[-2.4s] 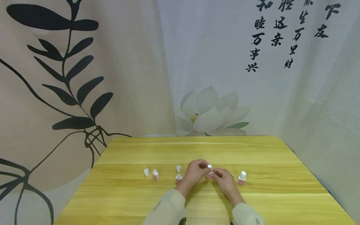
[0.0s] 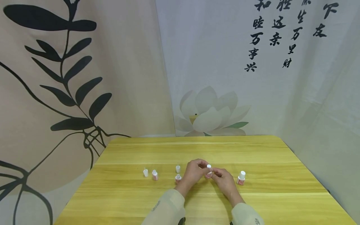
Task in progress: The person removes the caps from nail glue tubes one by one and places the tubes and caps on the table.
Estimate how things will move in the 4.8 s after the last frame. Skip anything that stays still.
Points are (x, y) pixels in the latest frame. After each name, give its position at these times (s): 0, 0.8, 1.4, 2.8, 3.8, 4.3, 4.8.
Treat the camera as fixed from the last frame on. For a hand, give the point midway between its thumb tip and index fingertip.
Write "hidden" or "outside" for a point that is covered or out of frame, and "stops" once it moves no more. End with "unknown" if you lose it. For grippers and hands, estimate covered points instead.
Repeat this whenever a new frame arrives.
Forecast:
white nail glue brush cap: (209, 167) (209, 166) (207, 163) (203, 165) (201, 166) stops
left hand: (207, 168) (207, 167) (205, 164) (200, 165) (198, 167) stops

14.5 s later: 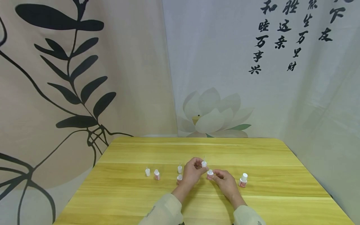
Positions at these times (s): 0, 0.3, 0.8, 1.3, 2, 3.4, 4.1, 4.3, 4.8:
white nail glue brush cap: (204, 164) (204, 164) (202, 168) (203, 171) (203, 176) (204, 182) stops
left hand: (203, 165) (202, 166) (201, 170) (202, 173) (202, 178) (202, 185) (202, 186) (201, 185) (200, 182)

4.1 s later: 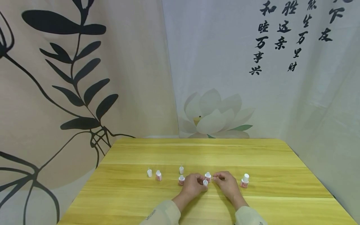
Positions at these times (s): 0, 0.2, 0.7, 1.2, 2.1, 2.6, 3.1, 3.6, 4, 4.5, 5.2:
left hand: (203, 186) (203, 186) (202, 182) (205, 170) (221, 163) (226, 168) (230, 172) (232, 173) (234, 173) (238, 175) (241, 176)
right hand: (210, 177) (211, 177) (211, 175) (212, 168) (236, 153) (246, 166) (244, 180) stops

